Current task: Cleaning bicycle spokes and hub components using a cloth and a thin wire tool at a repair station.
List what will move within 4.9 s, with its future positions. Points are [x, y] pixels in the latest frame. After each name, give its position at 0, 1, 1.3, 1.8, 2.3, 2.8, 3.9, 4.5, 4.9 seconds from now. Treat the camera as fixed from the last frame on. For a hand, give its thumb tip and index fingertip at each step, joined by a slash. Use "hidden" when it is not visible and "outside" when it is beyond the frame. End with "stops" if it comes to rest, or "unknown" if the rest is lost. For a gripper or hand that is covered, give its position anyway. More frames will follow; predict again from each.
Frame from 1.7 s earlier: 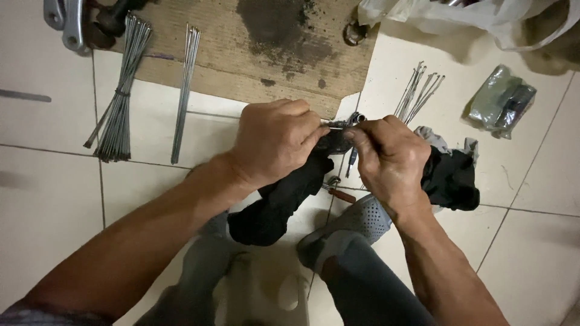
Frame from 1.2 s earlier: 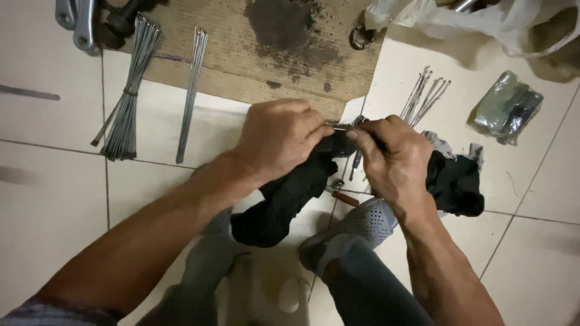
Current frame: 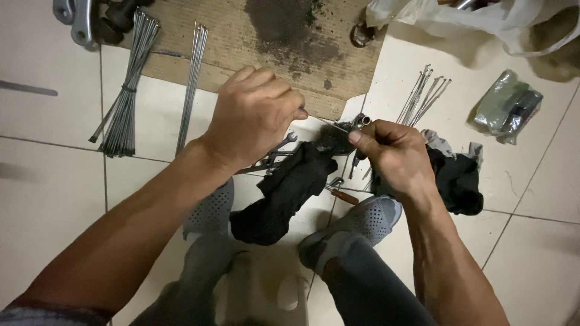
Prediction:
thin metal bicycle spoke: [324, 121] [290, 111] [285, 106] [289, 91] [272, 131] [267, 145] [296, 119] [296, 90] [365, 145]
left hand: [308, 111]/[298, 108] [278, 87]/[277, 75] [279, 81]/[278, 62] [301, 108]/[304, 102] [307, 140]/[299, 137] [305, 150]/[296, 151] [300, 126]/[297, 114] [314, 150]/[313, 148] [311, 143]/[319, 143]
right hand: [352, 136]/[355, 146] [324, 156]/[326, 172] [312, 170]/[306, 158] [318, 163]/[310, 155] [328, 152]/[324, 152] [319, 157]/[324, 163] [320, 161]/[316, 156] [304, 165]/[307, 164] [325, 141]/[336, 117]

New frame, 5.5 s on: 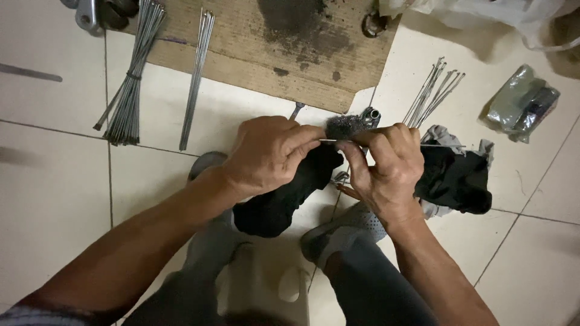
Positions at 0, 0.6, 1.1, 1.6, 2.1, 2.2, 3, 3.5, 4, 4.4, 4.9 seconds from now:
thin metal bicycle spoke: [385, 143] [382, 152] [382, 145] [363, 141] [356, 117] [348, 98] [347, 73] [381, 92] [363, 95] [367, 110] [362, 104]
steel wool scouring pad: [345, 127] [345, 127] [345, 127] [345, 127] [345, 127] [347, 131] [381, 113] [337, 125] [331, 115] [414, 78] [383, 98]
left hand: [313, 138]/[321, 135] [320, 140]/[329, 143] [314, 120]/[322, 114] [302, 96]/[303, 101] [307, 134]/[315, 133] [303, 131]/[309, 128] [316, 132]/[314, 128] [324, 139]/[327, 136] [319, 128]/[322, 123] [302, 154]/[305, 151] [309, 139]/[312, 137]
right hand: [341, 139]/[352, 140] [340, 144]/[359, 150] [359, 140]/[367, 143] [353, 135]/[355, 135] [356, 130]/[371, 109] [365, 137]/[381, 120] [382, 132]/[399, 103] [344, 121]/[353, 101] [335, 123]/[352, 98] [429, 67]/[459, 54] [396, 83]/[402, 79]

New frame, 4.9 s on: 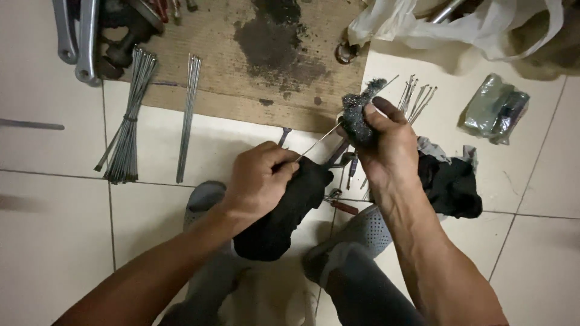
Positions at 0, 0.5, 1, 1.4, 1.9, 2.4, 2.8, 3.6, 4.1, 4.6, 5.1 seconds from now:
thin metal bicycle spoke: [340, 124] [344, 127] [342, 126] [314, 132] [290, 134] [340, 114] [336, 149] [338, 143] [333, 148] [333, 146] [329, 144]
steel wool scouring pad: [361, 116] [373, 117] [403, 104] [367, 128] [320, 164] [312, 159] [360, 135] [369, 130] [356, 137] [338, 148] [324, 152]
left hand: [295, 160]/[298, 158] [297, 162]/[297, 160] [278, 157]/[280, 156] [259, 135]/[265, 141] [276, 97]/[274, 116] [306, 169]/[300, 158] [293, 192]/[297, 187] [285, 176]/[288, 175] [279, 187]/[283, 184] [282, 185]/[285, 183] [284, 181]/[291, 184]
right hand: [367, 103]/[375, 98] [379, 101]/[383, 95] [419, 88]/[419, 84] [348, 146]/[364, 102] [312, 170]/[311, 160] [316, 155]/[318, 146] [362, 121]/[377, 105] [377, 118]/[394, 105] [363, 124]/[379, 110] [339, 137]/[355, 120] [325, 149]/[345, 123]

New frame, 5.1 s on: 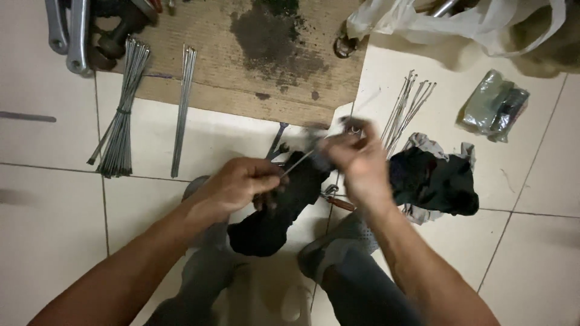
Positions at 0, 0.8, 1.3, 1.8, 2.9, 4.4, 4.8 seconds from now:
thin metal bicycle spoke: [324, 141] [317, 129] [320, 143] [313, 152] [279, 149] [255, 158] [253, 162]
steel wool scouring pad: [319, 149] [295, 237] stops
left hand: [278, 179]/[285, 181] [266, 165]/[276, 163] [280, 149]/[285, 149] [283, 158]/[287, 154] [289, 152]/[298, 149] [306, 167]/[292, 160] [297, 178]/[286, 169]
right hand: [319, 147]/[341, 120] [329, 132]/[353, 103] [334, 142]/[352, 133] [330, 151]/[353, 150] [335, 153]/[336, 146] [322, 170]/[323, 182] [315, 189]/[317, 186]

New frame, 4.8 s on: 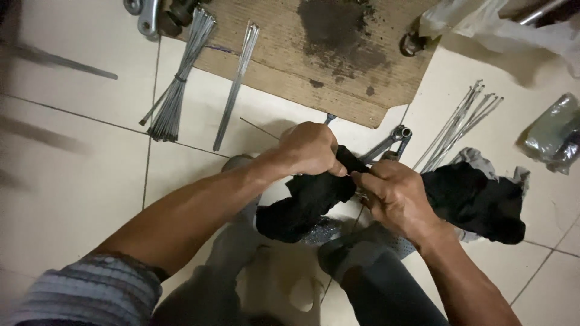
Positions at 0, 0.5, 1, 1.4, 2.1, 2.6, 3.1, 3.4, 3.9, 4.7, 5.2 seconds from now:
thin metal bicycle spoke: [304, 150] [305, 154] [212, 97] [216, 93] [235, 87] stops
thin metal bicycle spoke: hidden hidden hidden hidden [365, 157] [345, 133] [346, 131] [341, 124] [363, 127] [365, 153] [352, 165]
left hand: [343, 173]/[331, 163] [307, 159]/[311, 157] [237, 98]/[236, 93] [231, 90]/[229, 87] [328, 130]/[331, 128] [347, 130]/[349, 122] [349, 128]/[350, 123] [342, 120]/[346, 118] [351, 130]/[356, 127] [330, 154]/[336, 156] [328, 161]/[313, 172]
right hand: [359, 187]/[362, 185] [356, 170]/[352, 165] [405, 161]/[427, 168] [409, 167]/[411, 166] [365, 180]/[361, 173] [343, 182]/[341, 183] [337, 184]/[339, 185] [359, 170]/[364, 172] [406, 124]/[440, 94] [403, 155]/[399, 148] [389, 170]/[378, 165]

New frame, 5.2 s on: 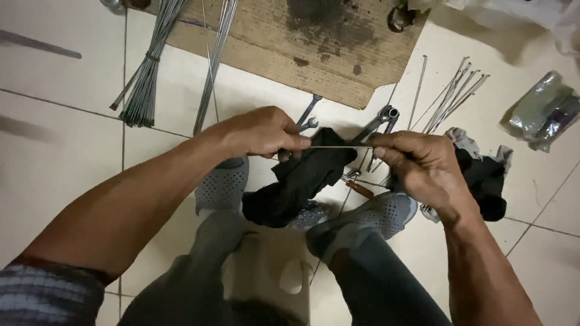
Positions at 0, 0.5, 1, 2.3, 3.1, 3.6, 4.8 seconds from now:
thin metal bicycle spoke: [337, 147] [327, 139] [320, 126] [319, 119] [317, 111] [320, 114] [331, 109]
left hand: [313, 144]/[298, 155] [295, 124]/[284, 130] [287, 107]/[275, 114] [283, 96]/[267, 100] [285, 83]/[268, 87] [332, 118]/[303, 109] [314, 88]/[300, 76]
right hand: [375, 151]/[364, 146] [367, 152]/[357, 144] [368, 148]/[361, 139] [364, 144]/[360, 136] [357, 145]/[356, 138] [364, 149]/[360, 146] [370, 152]/[369, 143]

